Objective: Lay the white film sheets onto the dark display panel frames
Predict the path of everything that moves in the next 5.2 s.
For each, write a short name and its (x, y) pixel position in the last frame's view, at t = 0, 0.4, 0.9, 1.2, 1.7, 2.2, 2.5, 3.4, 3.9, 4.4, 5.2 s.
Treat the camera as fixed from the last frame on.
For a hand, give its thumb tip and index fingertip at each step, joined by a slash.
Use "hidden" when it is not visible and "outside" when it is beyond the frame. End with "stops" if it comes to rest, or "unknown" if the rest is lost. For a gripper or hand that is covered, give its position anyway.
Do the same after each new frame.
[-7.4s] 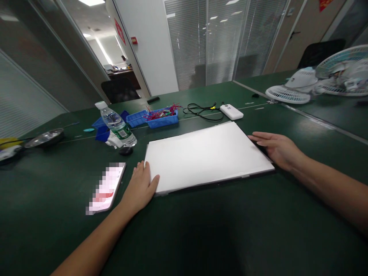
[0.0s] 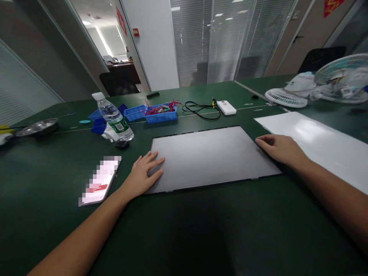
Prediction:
glossy white sheet: (322, 144) (322, 138) (315, 134) (253, 143) (226, 155) (213, 155) (211, 155) (209, 156) (207, 156) stops
right hand: (258, 140)/(258, 140) (278, 136)/(294, 134) (282, 130)/(289, 127) (241, 159)/(231, 144) (258, 141)/(256, 138) (249, 148)/(245, 146) (251, 144)/(247, 142) (251, 145)/(250, 141) (251, 145)/(247, 141) (250, 145)/(246, 141) (257, 142)/(255, 138)

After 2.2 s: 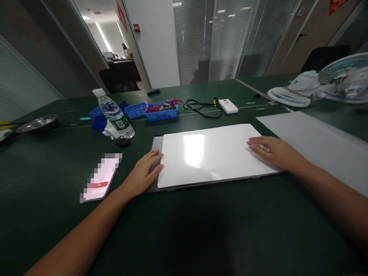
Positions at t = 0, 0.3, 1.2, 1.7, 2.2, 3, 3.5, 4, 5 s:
glossy white sheet: (214, 154) (212, 154) (210, 155) (208, 155) stops
translucent white film sheet: (325, 144) (325, 144) (325, 144) (325, 144) (325, 144) (325, 144) hidden hidden (266, 118)
right hand: (250, 147)/(247, 145) (253, 143)/(249, 141) (253, 144)/(252, 141) (252, 144)/(249, 140) (252, 145)/(248, 140) (259, 141)/(257, 137) unknown

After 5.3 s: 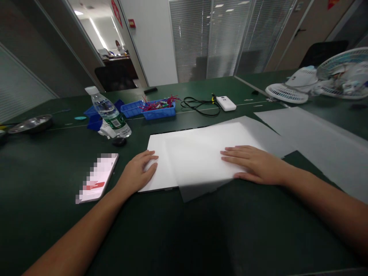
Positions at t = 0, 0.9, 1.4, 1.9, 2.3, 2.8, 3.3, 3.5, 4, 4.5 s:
translucent white film sheet: (227, 153) (214, 158) (210, 159) (206, 159) (204, 159) (205, 152) stops
translucent white film sheet: (325, 142) (325, 142) (325, 142) (325, 142) (325, 142) (325, 142) (325, 142) (325, 142) (325, 142) (321, 133)

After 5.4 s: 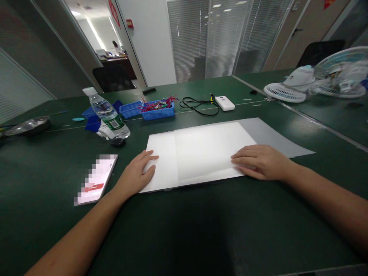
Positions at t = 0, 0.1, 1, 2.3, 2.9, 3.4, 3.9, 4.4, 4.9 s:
translucent white film sheet: (236, 147) (233, 148) (217, 151) (205, 154) (204, 154) (204, 155) (205, 154) (204, 153) (208, 151)
right hand: (238, 168)/(230, 165) (241, 170)/(231, 165) (260, 136)/(266, 131) (254, 139)/(251, 135) (254, 139)/(253, 138) (252, 140)/(250, 139) (252, 141)/(250, 137) (249, 142)/(248, 139) (260, 134)/(251, 130)

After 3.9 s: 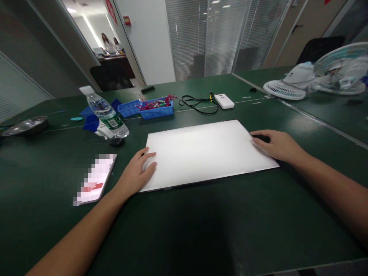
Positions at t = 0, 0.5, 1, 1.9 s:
dark display panel frame: hidden hidden (216, 178) (224, 173)
translucent white film sheet: (204, 153) (204, 152) (207, 149) (213, 148)
left hand: (156, 163)/(155, 155) (158, 165)/(156, 154) (158, 166)/(156, 153) (165, 184)/(165, 158)
right hand: (252, 139)/(250, 135) (249, 140)/(247, 137) (259, 132)/(250, 128) (261, 136)/(258, 123)

